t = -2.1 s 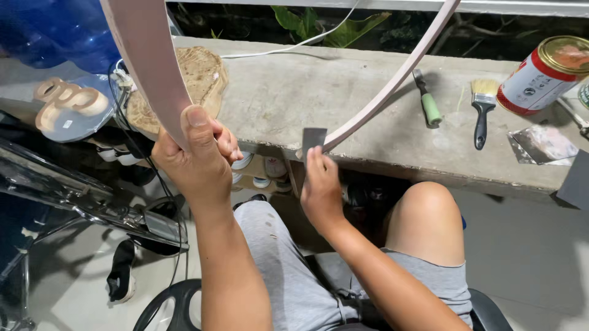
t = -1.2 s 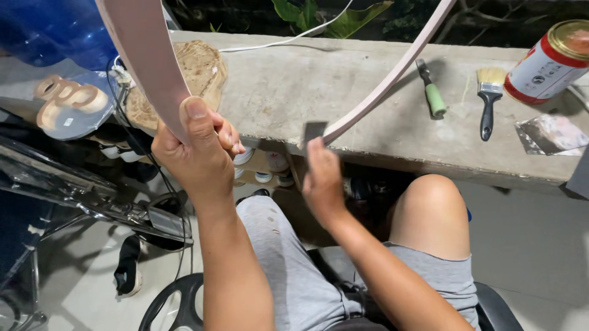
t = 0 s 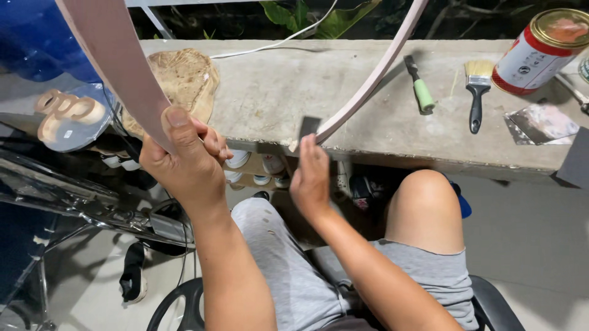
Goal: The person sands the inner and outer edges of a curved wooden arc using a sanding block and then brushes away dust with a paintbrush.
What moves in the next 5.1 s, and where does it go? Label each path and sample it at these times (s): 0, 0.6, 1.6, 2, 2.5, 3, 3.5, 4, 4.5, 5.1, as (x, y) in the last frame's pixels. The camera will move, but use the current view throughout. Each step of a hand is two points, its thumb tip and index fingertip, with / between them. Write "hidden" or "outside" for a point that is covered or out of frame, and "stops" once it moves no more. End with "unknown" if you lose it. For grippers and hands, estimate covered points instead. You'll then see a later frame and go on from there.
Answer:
pink curved wooden arc: (115, 60) (119, 47) (117, 31) (107, 16) (110, 35) (121, 60) (409, 53) (383, 70) (380, 80) (366, 81)
dark gray folded sandpaper: (308, 131) (318, 125) (356, 90) outside outside outside outside (420, 9) (414, 30) (393, 62)
left hand: (172, 109)/(205, 132) (176, 113)/(206, 138) (169, 103)/(198, 124) (159, 95)/(189, 118) (129, 86)/(174, 101) (120, 133)/(157, 86) (268, 128)/(268, 129) (185, 112)/(188, 110) (186, 98)/(186, 93) (212, 105)/(231, 108)
right hand: (303, 166)/(303, 139) (312, 160)/(312, 132) (365, 104)/(361, 96) outside outside outside outside (425, 31)/(421, 33) (422, 50)/(419, 51) (413, 79)/(407, 69)

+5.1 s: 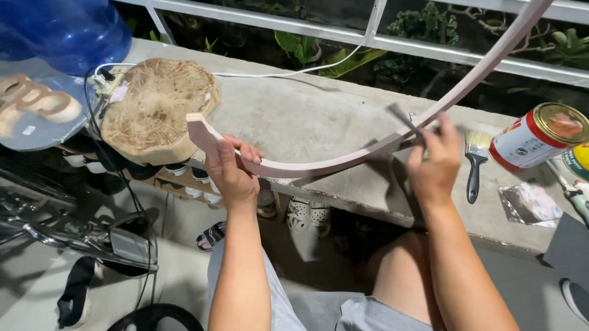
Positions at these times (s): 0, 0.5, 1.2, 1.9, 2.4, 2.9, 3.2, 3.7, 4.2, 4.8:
pink curved wooden arc: (387, 144) (386, 133) (391, 132) (407, 125) (407, 128) (437, 117) (429, 121) (414, 125) (437, 113) (431, 111)
dark gray folded sandpaper: (407, 122) (317, 155) (342, 147) (331, 153) (349, 143) (388, 128) (378, 132) (367, 137) (396, 125) (385, 127)
left hand: (218, 141)/(238, 144) (218, 143)/(237, 149) (230, 141)/(246, 150) (230, 148)/(249, 156) (231, 147)/(248, 152) (232, 141)/(249, 145) (237, 123)/(252, 133) (241, 122)/(254, 135) (245, 124)/(256, 135) (242, 127)/(253, 140)
right hand: (424, 143)/(420, 132) (333, 185)/(316, 167) (354, 171)/(341, 155) (350, 181)/(330, 161) (362, 175)/(349, 149) (396, 156)/(388, 136) (386, 156)/(375, 139) (377, 162)/(367, 145) (412, 146)/(403, 129) (400, 151)/(391, 127)

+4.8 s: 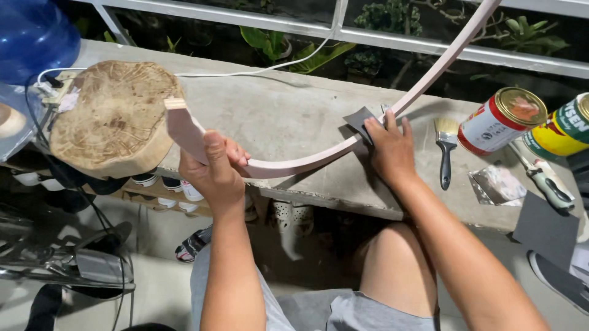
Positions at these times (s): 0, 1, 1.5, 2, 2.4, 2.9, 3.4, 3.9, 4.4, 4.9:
pink curved wooden arc: (403, 104) (396, 119) (398, 117) (370, 137) (391, 121) (398, 114) (391, 117) (370, 135) (367, 132) (381, 126)
dark gray folded sandpaper: (361, 122) (341, 141) (356, 133) (381, 112) (337, 139) (361, 126) (370, 152) (407, 140) (408, 153) (398, 163)
left hand: (209, 132)/(222, 145) (217, 135)/(232, 148) (218, 134)/(229, 146) (219, 134)/(233, 147) (218, 138)/(230, 152) (213, 135)/(226, 146) (201, 137)/(221, 147) (209, 139)/(225, 149) (212, 138)/(227, 147) (221, 149)/(247, 150)
right hand: (377, 145)/(366, 122) (357, 161)/(344, 145) (372, 152)/(356, 136) (387, 135)/(382, 118) (350, 161)/(337, 142) (362, 144)/(360, 131) (379, 161)/(382, 153) (407, 153)/(421, 149) (422, 154)/(430, 150) (404, 153)/(405, 146)

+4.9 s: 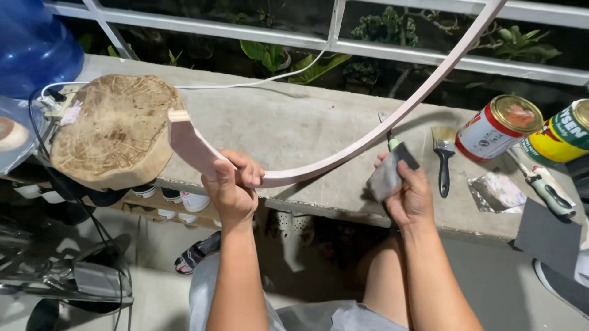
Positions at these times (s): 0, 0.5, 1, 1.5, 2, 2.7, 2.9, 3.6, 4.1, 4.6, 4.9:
pink curved wooden arc: (373, 136) (355, 145) (363, 135) (332, 160) (353, 142) (332, 157) (354, 143) (361, 138) (362, 143) (341, 156) (338, 157)
dark gray folded sandpaper: (392, 172) (384, 150) (353, 154) (370, 143) (336, 164) (369, 142) (335, 163) (349, 154) (318, 169) (367, 142) (356, 150)
left hand: (214, 161)/(241, 162) (202, 159)/(230, 165) (214, 157)/(239, 165) (212, 155)/(236, 165) (216, 158)/(240, 166) (212, 156)/(239, 164) (218, 156)/(242, 166) (220, 162)/(244, 169) (217, 161)/(242, 166) (201, 153)/(228, 160) (196, 151)/(225, 160)
right hand: (397, 162)/(398, 155) (379, 152)/(373, 138) (351, 173)/(345, 149) (370, 160)/(359, 140) (353, 179)/(332, 157) (372, 150)/(361, 137) (352, 176)/(333, 159) (357, 160)/(346, 147) (334, 191)/(319, 159) (378, 163)/(366, 132) (372, 177)/(360, 140)

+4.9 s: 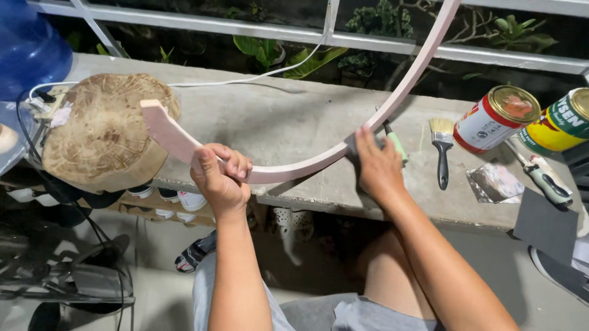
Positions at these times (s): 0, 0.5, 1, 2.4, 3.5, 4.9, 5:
pink curved wooden arc: (339, 152) (371, 161) (408, 163) (406, 163) (375, 189) (354, 204) (354, 204)
dark gray folded sandpaper: (355, 143) (329, 182) (384, 179) (355, 192) (313, 214) (206, 186) (218, 192)
left hand: (194, 149)/(224, 157) (181, 153)/(213, 163) (173, 159)/(205, 171) (174, 154)/(205, 166) (174, 168)/(203, 173) (164, 176)/(196, 159) (164, 177)/(197, 156)
right hand: (372, 170)/(359, 133) (343, 209)/(325, 169) (399, 201)/(380, 167) (363, 213)/(351, 184) (328, 240)/(299, 216) (217, 210)/(201, 176) (227, 218)/(209, 185)

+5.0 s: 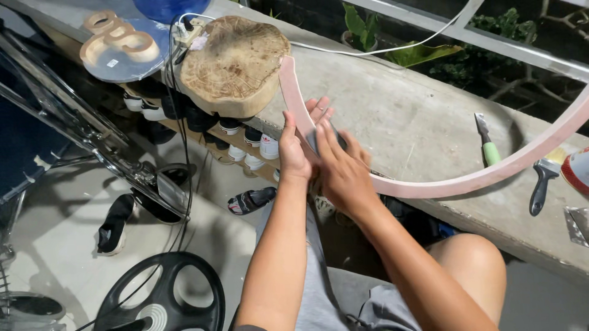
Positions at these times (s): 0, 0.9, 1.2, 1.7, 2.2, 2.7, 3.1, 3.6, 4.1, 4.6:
pink curved wooden arc: (451, 187) (486, 182) (465, 191) (459, 193) (464, 191) (465, 191) (485, 189) (474, 194) (430, 203) (383, 185)
dark gray folded sandpaper: (324, 139) (314, 122) (318, 134) (304, 94) (298, 69) (403, 192) (339, 160) (486, 202) (463, 199) (428, 172)
left hand: (284, 111)/(314, 102) (281, 110)/(301, 93) (281, 115)/(302, 96) (284, 110)/(316, 98) (281, 109)/(317, 101) (291, 114)/(311, 104) (291, 115)/(312, 104) (293, 111)/(312, 104) (387, 200)/(368, 182) (354, 180)/(344, 167)
right hand: (322, 164)/(320, 129) (310, 146)/(298, 117) (319, 155)/(309, 125) (293, 123)/(295, 86) (299, 95)/(292, 57) (410, 215)/(396, 185) (341, 182)/(336, 152) (479, 221)/(492, 193) (454, 216)/(472, 190) (421, 191)/(430, 163)

